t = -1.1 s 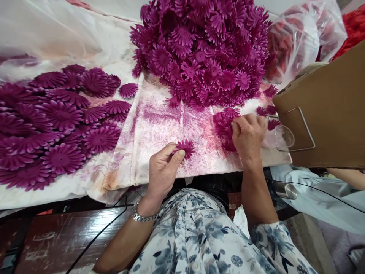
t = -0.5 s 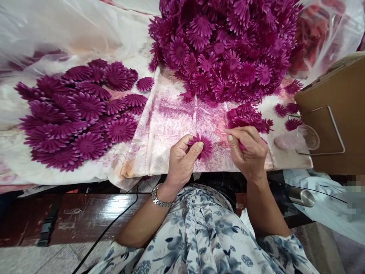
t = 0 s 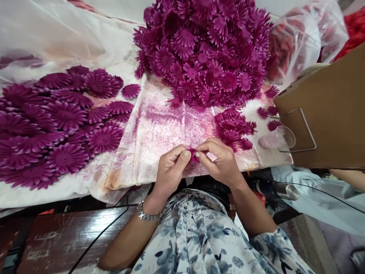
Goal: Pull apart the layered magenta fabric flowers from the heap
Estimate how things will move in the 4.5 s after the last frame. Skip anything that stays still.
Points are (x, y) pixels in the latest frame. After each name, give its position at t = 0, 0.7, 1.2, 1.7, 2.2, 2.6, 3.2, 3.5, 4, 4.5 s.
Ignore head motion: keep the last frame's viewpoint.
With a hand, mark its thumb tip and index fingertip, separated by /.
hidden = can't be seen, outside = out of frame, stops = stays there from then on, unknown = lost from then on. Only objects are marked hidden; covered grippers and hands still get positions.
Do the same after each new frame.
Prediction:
small magenta fabric flower: (193, 155) (185, 150) (191, 150) (191, 160) (190, 157) (194, 158) (196, 155) (249, 127) hidden hidden
left hand: (190, 151)/(188, 165) (184, 148)/(183, 154) (196, 154)/(193, 153) (192, 154)/(184, 168) (192, 161)/(191, 166) (190, 159)/(191, 165) (193, 158)/(195, 154) (192, 153)/(196, 150) (196, 155)/(200, 151) (194, 155)/(198, 154)
right hand: (196, 153)/(196, 156) (243, 123)/(243, 114) (198, 151)/(200, 154) (202, 151)/(198, 148) (198, 156)/(197, 160) (206, 150)/(203, 155) (208, 152)/(205, 153) (246, 123)/(242, 120) (226, 138)/(235, 117) (227, 146)/(240, 119)

